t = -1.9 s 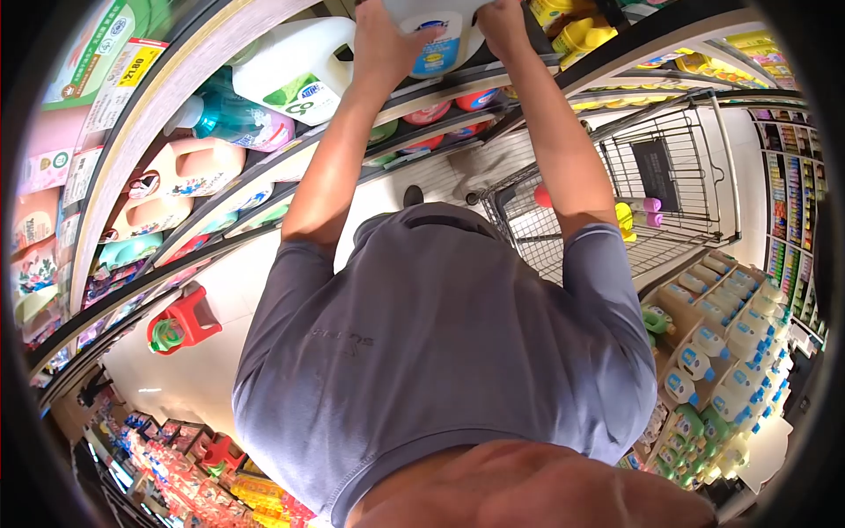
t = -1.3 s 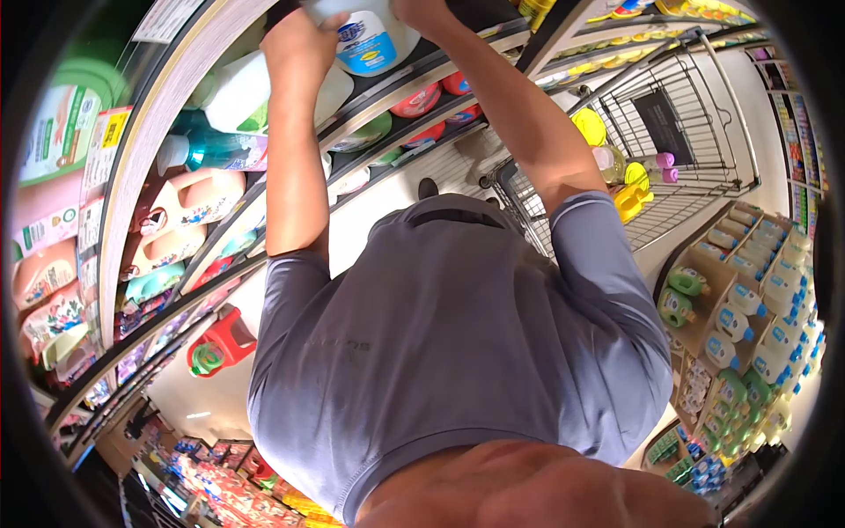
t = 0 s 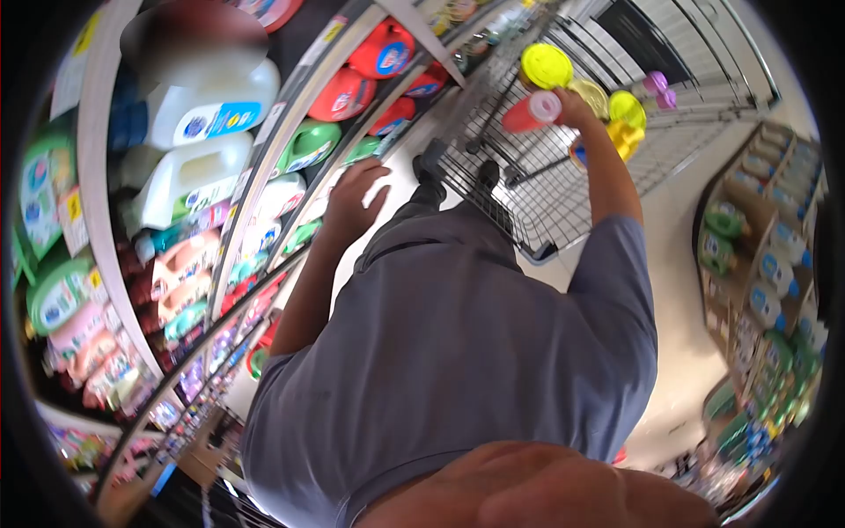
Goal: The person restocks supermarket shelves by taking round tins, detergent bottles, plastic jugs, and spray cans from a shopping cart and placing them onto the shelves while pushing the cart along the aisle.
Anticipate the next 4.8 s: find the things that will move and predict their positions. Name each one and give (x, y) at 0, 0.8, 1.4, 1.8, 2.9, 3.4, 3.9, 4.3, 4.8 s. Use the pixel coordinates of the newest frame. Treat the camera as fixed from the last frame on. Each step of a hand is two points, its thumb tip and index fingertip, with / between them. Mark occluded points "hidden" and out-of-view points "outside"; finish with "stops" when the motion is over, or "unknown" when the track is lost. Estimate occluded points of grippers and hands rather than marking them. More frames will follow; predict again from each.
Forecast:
red detergent bottle: (531, 112) (507, 129) (158, 157) (152, 102) (236, 50) hidden hidden hidden hidden
left hand: (386, 189)/(388, 173) (405, 175)/(402, 128) (234, 136)/(189, 89) (193, 84)/(156, 60) (234, 36)/(228, 23) unknown
right hand: (550, 117)/(547, 91) (531, 159)/(538, 130) (259, 81)/(243, 47) (252, 14)/outside outside unknown

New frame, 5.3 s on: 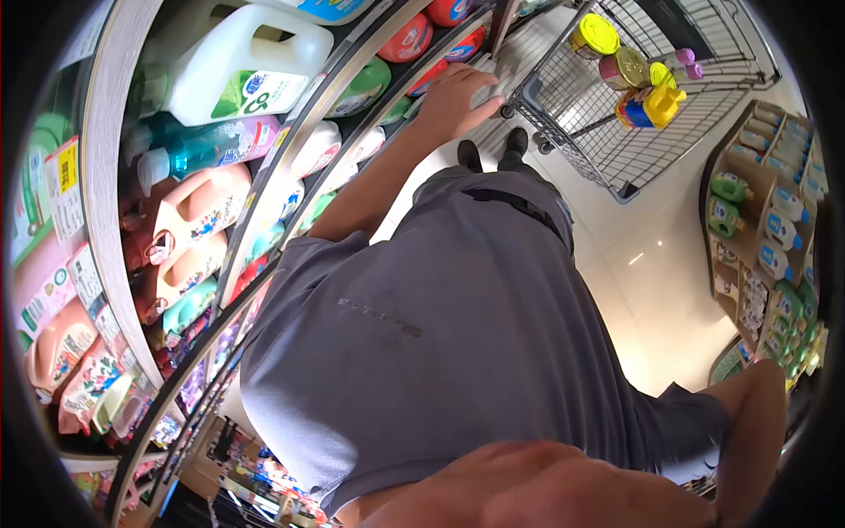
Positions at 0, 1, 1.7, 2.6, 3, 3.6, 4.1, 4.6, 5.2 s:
wire shopping cart: (627, 86) (626, 98) (634, 89) (631, 93) (623, 90) (633, 72) (662, 56) (688, 48) (702, 47)
left hand: (498, 102)/(492, 84) (579, 115)/(576, 98) (604, 116)/(599, 100) (596, 102)/(595, 85) (565, 65)/(546, 53) (584, 40)/(564, 26) (621, 17)/(606, 2) (653, 8)/outside (674, 7)/outside
right hand: (784, 226)/(793, 211) (785, 271)/(794, 264) (789, 272)/(797, 267) (794, 273)/(801, 270) (805, 258)/(813, 259) (657, 137)/(671, 140) (683, 115)/(689, 121) (709, 97)/(713, 105) (724, 92)/(735, 98)

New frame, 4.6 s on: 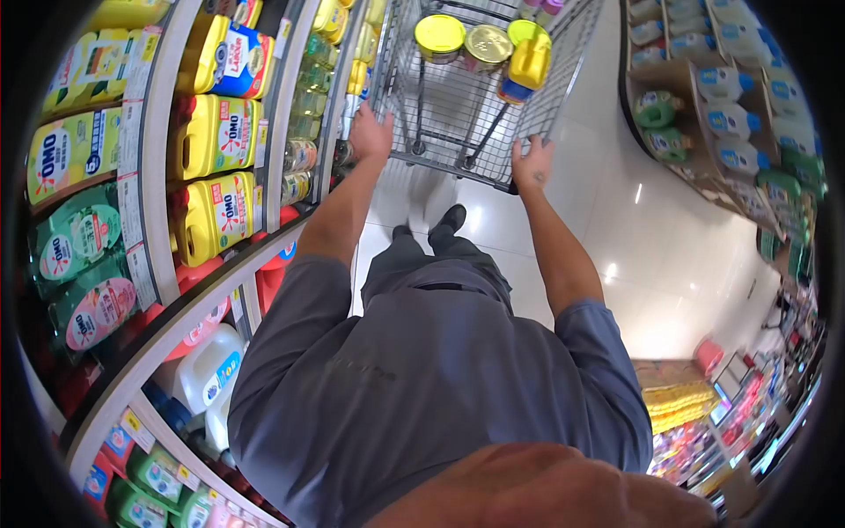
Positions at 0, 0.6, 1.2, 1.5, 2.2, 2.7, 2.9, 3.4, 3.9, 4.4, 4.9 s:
yellow jug with blue label: (526, 70) (526, 70) (548, 23) (548, 20) outside outside outside outside (251, 3) outside outside
wire shopping cart: (478, 73) (492, 41) (514, 7) outside outside outside outside outside outside outside (513, 1)
left hand: (390, 112)/(368, 108) (411, 69)/(392, 66) (433, 33)/(414, 27) (438, 27)/(418, 21) outside/(418, 10) (243, 18)/outside (233, 20)/outside (227, 14)/outside outside outside (443, 16)/(427, 12)
right hand: (517, 141)/(530, 140) (539, 99)/(559, 87) outside/(566, 1) outside/(561, 4) outside outside outside outside outside outside (580, 51)/(602, 51)

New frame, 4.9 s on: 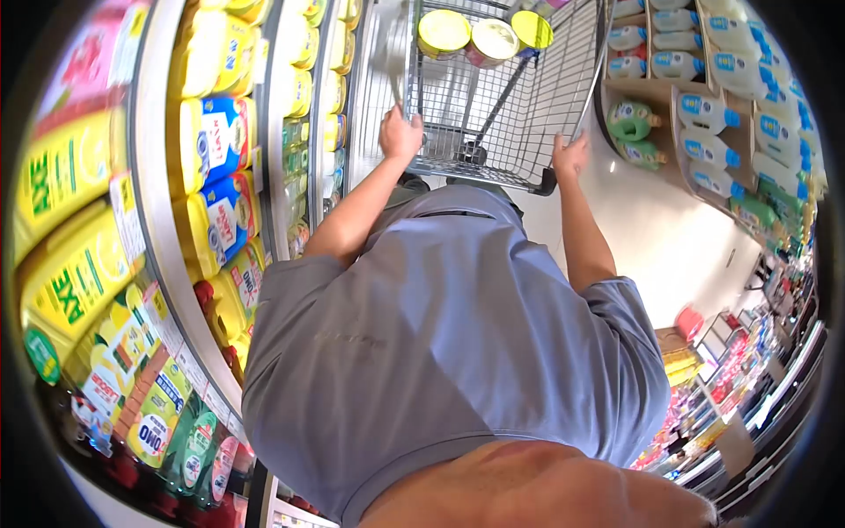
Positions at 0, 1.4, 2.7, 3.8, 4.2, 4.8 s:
wire shopping cart: (491, 73) outside hidden hidden hidden hidden
left hand: (419, 116)/(400, 106) outside unknown
right hand: (560, 134)/(583, 130) outside unknown

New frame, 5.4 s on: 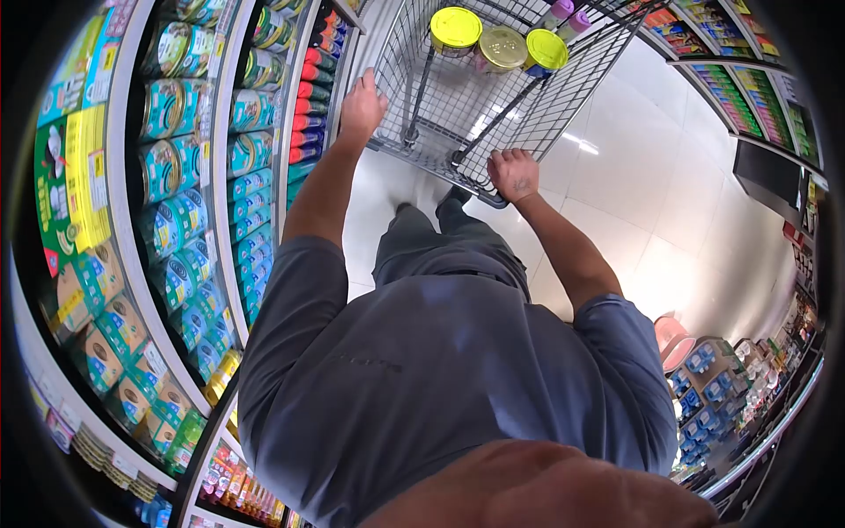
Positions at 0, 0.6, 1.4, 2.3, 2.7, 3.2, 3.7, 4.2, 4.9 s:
round tin with gold lid: (500, 50) (500, 50) (500, 50) (500, 50) (500, 50) outside outside outside hidden
wire shopping cart: (491, 77) outside outside outside outside outside stops
left hand: (383, 94)/(368, 69) outside outside outside outside outside outside outside unknown
right hand: (492, 162)/(499, 163) (496, 62)/(501, 62) (499, 2)/(503, 5) outside outside outside/(618, 4) outside outside unknown

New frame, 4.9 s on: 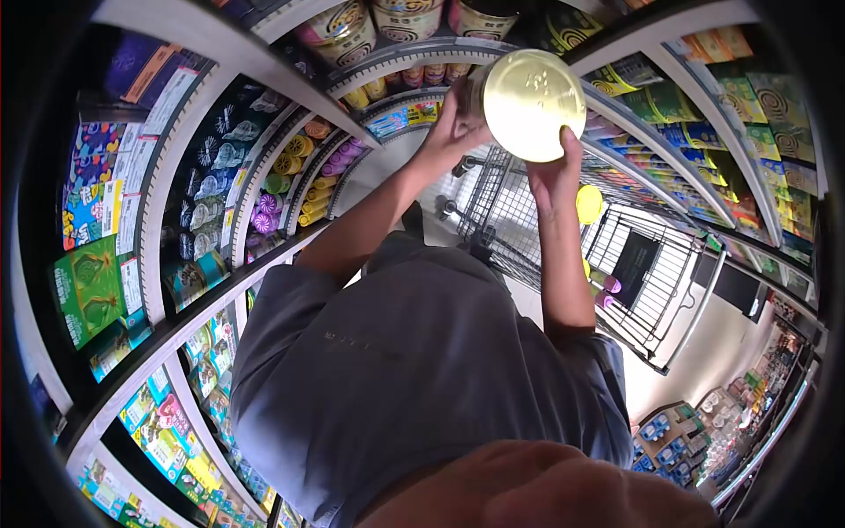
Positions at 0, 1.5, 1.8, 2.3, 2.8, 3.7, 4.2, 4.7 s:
round tin with gold lid: (526, 104) (490, 5) (487, 19) hidden hidden hidden hidden hidden
wire shopping cart: (574, 244) (574, 244) (574, 244) (572, 243) (585, 241) (608, 263) (629, 265) (649, 271)
left hand: (494, 133)/(467, 77) (488, 16)/outside (485, 43)/(460, 8) (508, 202)/(499, 171) (514, 201)/(515, 177) (569, 216)/(568, 204) (610, 219)/(608, 211) (640, 237)/(640, 229)
right hand: (569, 128)/(552, 103) outside (519, 12)/(532, 16) (550, 266)/(558, 271) (562, 270)/(565, 274) (633, 314)/(632, 314) (653, 314)/(651, 314) (670, 319)/(667, 319)

